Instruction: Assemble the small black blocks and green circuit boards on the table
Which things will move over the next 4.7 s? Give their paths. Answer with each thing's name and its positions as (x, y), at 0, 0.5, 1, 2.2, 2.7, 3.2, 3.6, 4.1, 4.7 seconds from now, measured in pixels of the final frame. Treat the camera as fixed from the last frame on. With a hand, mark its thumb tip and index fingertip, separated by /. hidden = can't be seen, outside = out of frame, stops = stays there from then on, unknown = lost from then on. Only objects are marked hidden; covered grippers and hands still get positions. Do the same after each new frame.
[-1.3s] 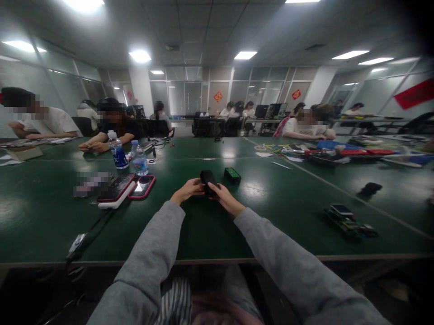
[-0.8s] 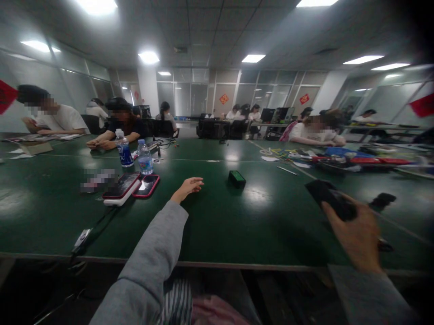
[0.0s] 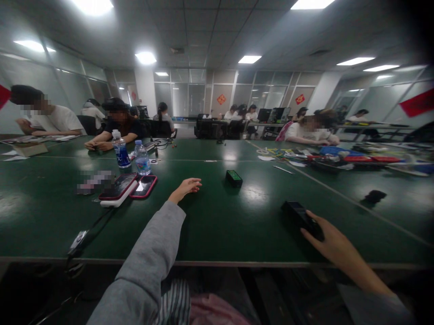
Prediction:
black rectangular case: (302, 219) (199, 184) (198, 182) (199, 180) (198, 179) (199, 179) (201, 179) (200, 172) (189, 179)
black rectangular case: (233, 180) (233, 180) (231, 177) (220, 180) (219, 178) stops
green circuit board: (233, 175) (233, 175) hidden (218, 177) hidden hidden hidden hidden hidden
left hand: (200, 183)/(201, 180) (197, 177)/(196, 174) (202, 186)/(199, 175) (201, 183)/(198, 175) (201, 182)/(198, 174) (201, 182)/(198, 174) (208, 188)/(199, 174) (206, 178)/(197, 166) (194, 186)/(190, 172)
right hand: (302, 229)/(306, 211) (200, 194)/(203, 181) (222, 178)/(231, 168) (219, 187)/(224, 176) (221, 183)/(222, 174) (214, 185)/(215, 174) stops

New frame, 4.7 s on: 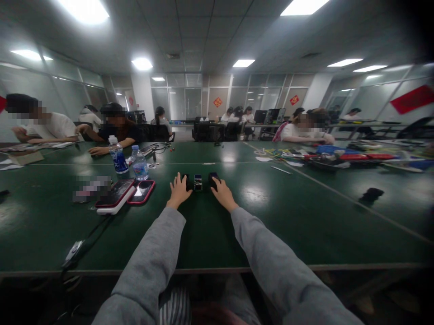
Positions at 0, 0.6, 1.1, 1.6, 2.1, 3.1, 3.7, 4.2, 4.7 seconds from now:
left hand: (192, 190)/(187, 176) (200, 189)/(201, 184) (199, 185)/(197, 179) (192, 182)/(190, 180) (199, 184)/(197, 178) (196, 189)/(191, 176) stops

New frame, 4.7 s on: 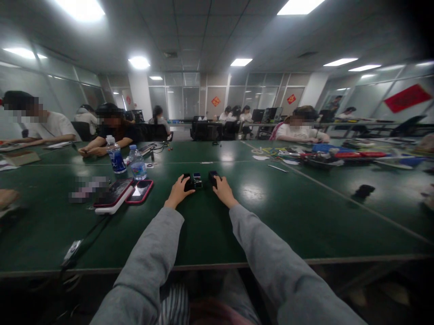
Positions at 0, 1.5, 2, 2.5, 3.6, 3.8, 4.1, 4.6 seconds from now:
black rectangular case: (213, 180) (353, 231) (352, 232) (351, 232) (344, 202) (342, 194) (226, 183) (210, 181)
right hand: (215, 187)/(215, 177) (352, 244)/(354, 225) unknown

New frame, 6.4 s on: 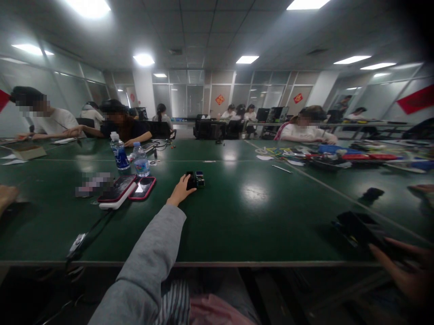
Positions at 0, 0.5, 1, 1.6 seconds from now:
black rectangular case: hidden (348, 234) (331, 228) (302, 222)

